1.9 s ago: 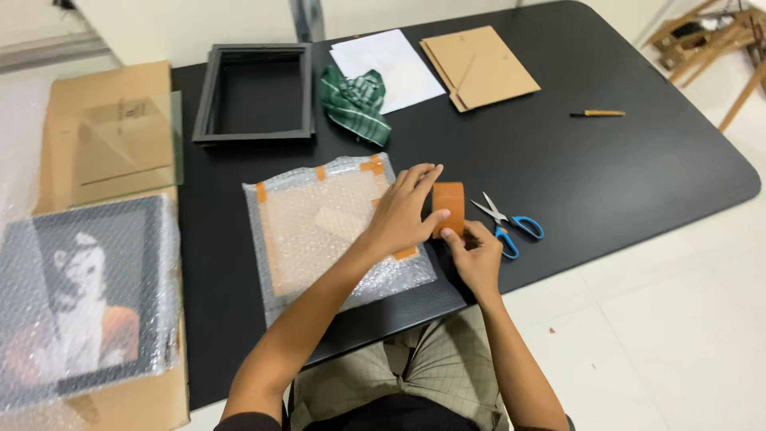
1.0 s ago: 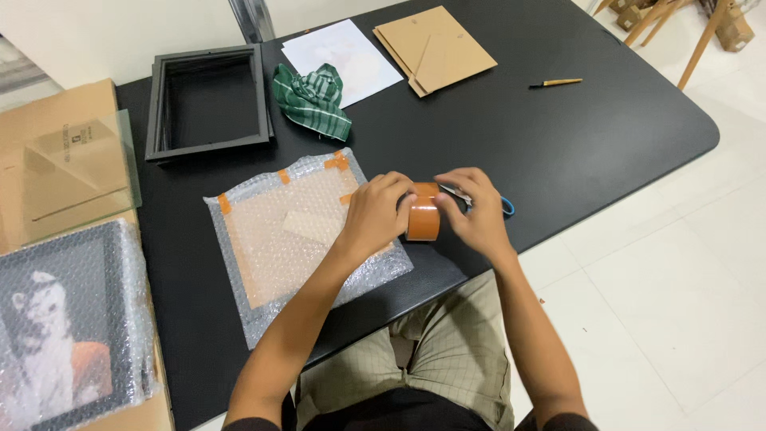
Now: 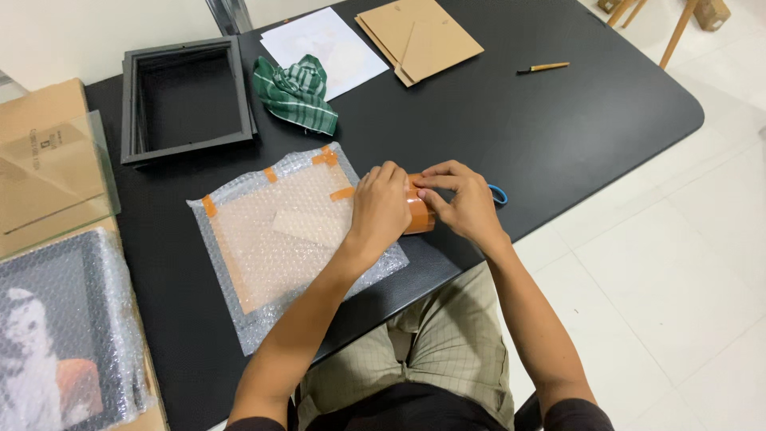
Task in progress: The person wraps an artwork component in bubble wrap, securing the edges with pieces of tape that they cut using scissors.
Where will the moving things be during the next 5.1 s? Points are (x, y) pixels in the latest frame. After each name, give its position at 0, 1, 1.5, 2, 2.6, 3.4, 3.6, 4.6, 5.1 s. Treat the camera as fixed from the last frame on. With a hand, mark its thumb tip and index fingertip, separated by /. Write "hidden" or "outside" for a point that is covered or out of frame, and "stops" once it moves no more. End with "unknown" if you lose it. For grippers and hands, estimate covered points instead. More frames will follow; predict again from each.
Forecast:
orange tape roll: (418, 206) (414, 199) (416, 201) (419, 196) (420, 192) (419, 197) (419, 198) (420, 201) (404, 195)
blue-handled scissors: (493, 194) (493, 194) (493, 194) (493, 194) (480, 196) (476, 176) (465, 177) (469, 180) (440, 189)
short strip of orange tape: hidden hidden hidden hidden hidden hidden hidden (421, 173) (383, 159)
left hand: (401, 190)/(403, 192) (406, 180)/(403, 186) (414, 181)/(416, 175) (407, 172)/(410, 168) (414, 171)/(418, 169) (422, 196)/(420, 170) (420, 204)/(419, 174) (421, 213)/(417, 168) (410, 202)/(376, 157)
right hand: (421, 192)/(417, 184) (418, 181)/(422, 183) (422, 176)/(421, 176) (469, 179)/(474, 165) (482, 206)/(494, 196) (478, 193)/(470, 167) (472, 193)/(461, 170) (482, 193)/(474, 171) (443, 193)/(445, 184)

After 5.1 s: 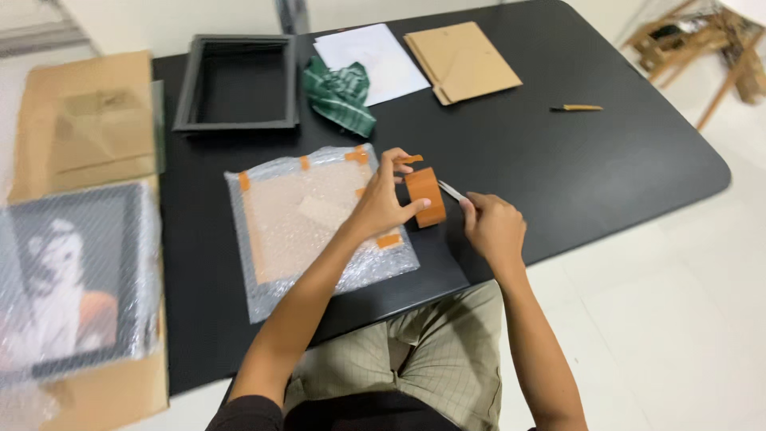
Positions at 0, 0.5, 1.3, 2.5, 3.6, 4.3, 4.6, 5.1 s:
orange tape roll: (425, 198) (428, 170) stops
blue-handled scissors: (460, 199) (476, 208) stops
bubble-wrapped frame with brown backing: (321, 230) (321, 230) (321, 230) (315, 225) (313, 221) stops
short strip of orange tape: (412, 159) (369, 197) (362, 196) (326, 244) (335, 225) (335, 266) stops
left hand: (430, 203)/(405, 157) (366, 215)/(368, 198) (349, 233)/(338, 182) (327, 285)/(323, 281) (321, 273)/(325, 274) stops
right hand: (461, 203)/(465, 196) (407, 193)/(408, 176) (373, 192)/(371, 193) (346, 278)/(335, 257) (341, 270)/(340, 233) (341, 272)/(340, 266) (332, 271)/(331, 264) (331, 270)/(332, 264)

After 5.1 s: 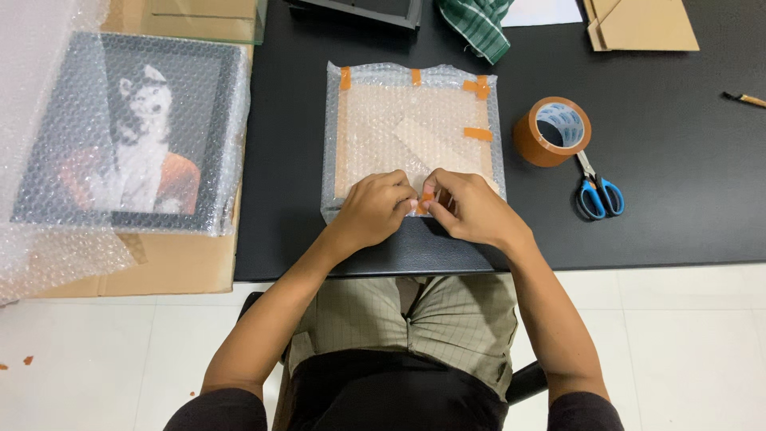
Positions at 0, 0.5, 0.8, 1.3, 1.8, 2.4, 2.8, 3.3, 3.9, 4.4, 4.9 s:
bubble-wrapped frame with brown backing: (413, 144) (415, 144) (415, 145) (414, 144) (414, 146) (415, 147) (416, 149) (417, 151) (400, 164) (409, 175) (407, 167)
short strip of orange tape: (425, 201) (430, 201) (423, 203) (424, 203) (422, 199) (420, 198) (416, 201) (408, 105) stops
left hand: (411, 201)/(410, 207) (410, 200)/(409, 208) (412, 201)/(407, 206) (410, 201)/(406, 208) (409, 201)/(407, 208) (411, 208)/(407, 207) (412, 208)/(408, 204) (401, 139)/(400, 113) (371, 169)/(359, 137) (380, 183)/(357, 150) (417, 221)/(372, 176)
right hand: (426, 207)/(429, 200) (428, 212)/(433, 206) (424, 207)/(427, 202) (424, 208)/(426, 200) (424, 210)/(425, 196) (424, 190)/(424, 189) (423, 202)/(422, 197) (438, 255)/(445, 247) (465, 184)/(469, 181) (467, 234)/(481, 191) (473, 179)/(496, 154)

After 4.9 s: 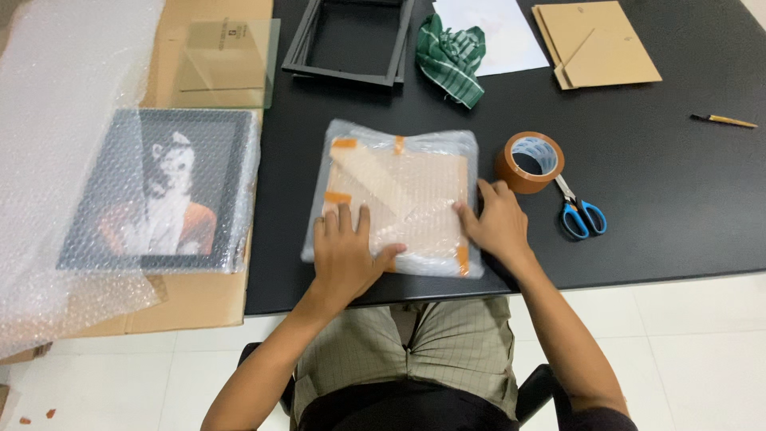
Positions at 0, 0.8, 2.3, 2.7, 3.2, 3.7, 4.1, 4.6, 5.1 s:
orange tape roll: (529, 162) (529, 162) (531, 159) (535, 170) (545, 186) (557, 188) stops
left hand: (407, 247)/(365, 210) (333, 134)/(350, 129) (437, 162)/(458, 152) (523, 196)/(519, 136) (527, 200)/(552, 192) (554, 181)/(556, 175) (570, 178)/(561, 172) stops
right hand: (459, 207)/(478, 184) (458, 138)/(453, 130) (505, 170)/(516, 161) (535, 189)/(537, 178) (535, 208)/(540, 201) (561, 201)/(577, 185) (580, 182)/(578, 186) (581, 179)/(579, 182) (587, 178)/(583, 180)

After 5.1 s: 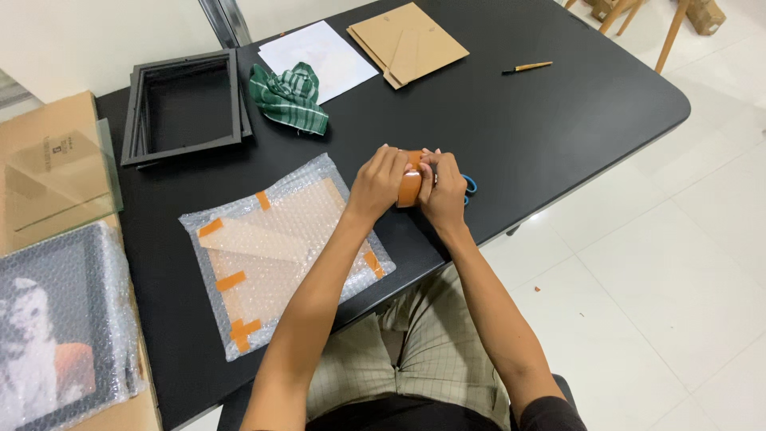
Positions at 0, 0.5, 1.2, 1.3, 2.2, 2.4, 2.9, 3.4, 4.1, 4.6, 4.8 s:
blue-handled scissors: (467, 187) (443, 181) (478, 177) (474, 179) (449, 165) (449, 166) (447, 166) (446, 168) (452, 170) (461, 164) (475, 168)
short strip of orange tape: hidden hidden hidden hidden hidden hidden hidden hidden hidden (423, 158) (409, 145)
left hand: (415, 165)/(402, 159) (414, 163)/(411, 161) (407, 193)/(408, 160) (406, 195)/(410, 160) (407, 194)/(416, 161) (410, 169)/(409, 157) (410, 162)/(408, 155) (407, 161)/(407, 160) (412, 161)/(412, 166) (410, 156)/(411, 163) (397, 146)/(398, 150)
right hand: (422, 162)/(422, 164) (446, 179)/(450, 165) (488, 198)/(485, 173) (487, 199)/(484, 172) (464, 180)/(456, 153) (463, 180)/(456, 154) (461, 183)/(456, 155) (461, 183)/(459, 155) (465, 182)/(462, 157) (473, 179)/(472, 155) (478, 187)/(486, 172)

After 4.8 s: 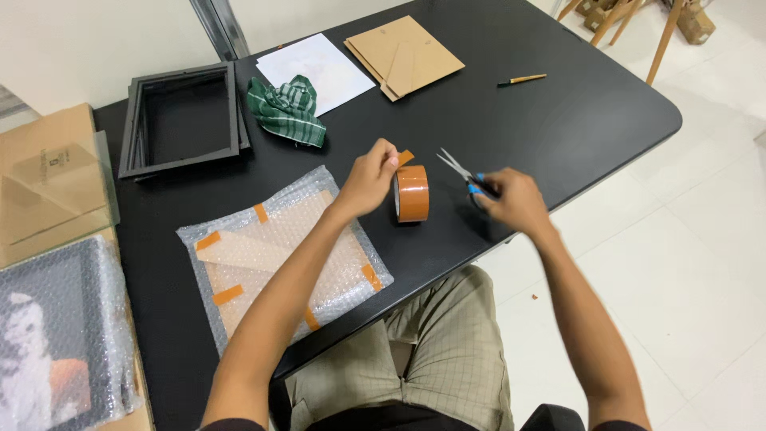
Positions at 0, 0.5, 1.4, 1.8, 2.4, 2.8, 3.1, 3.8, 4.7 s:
orange tape roll: (412, 194) (412, 197) (422, 173) stops
blue-handled scissors: (470, 178) (448, 198) stops
short strip of orange tape: (405, 157) (394, 155) (339, 171) (322, 145) (314, 153) (315, 162) (315, 167) (313, 177) (324, 185)
left hand: (393, 159)/(394, 162) (391, 158)/(395, 159) (310, 169)/(340, 178) (315, 187)/(303, 161) (321, 188)/(316, 177) (344, 208)/(318, 187) (344, 208)/(319, 187) (335, 208)/(315, 182) (315, 198)/(323, 181)
right hand: (474, 198)/(481, 183) (411, 203)/(421, 189) (342, 182)/(337, 185) (329, 142)/(325, 139) (326, 149)/(309, 143) (320, 164)/(312, 163) (319, 170)/(313, 170) (323, 184)/(320, 183) (345, 198)/(329, 196)

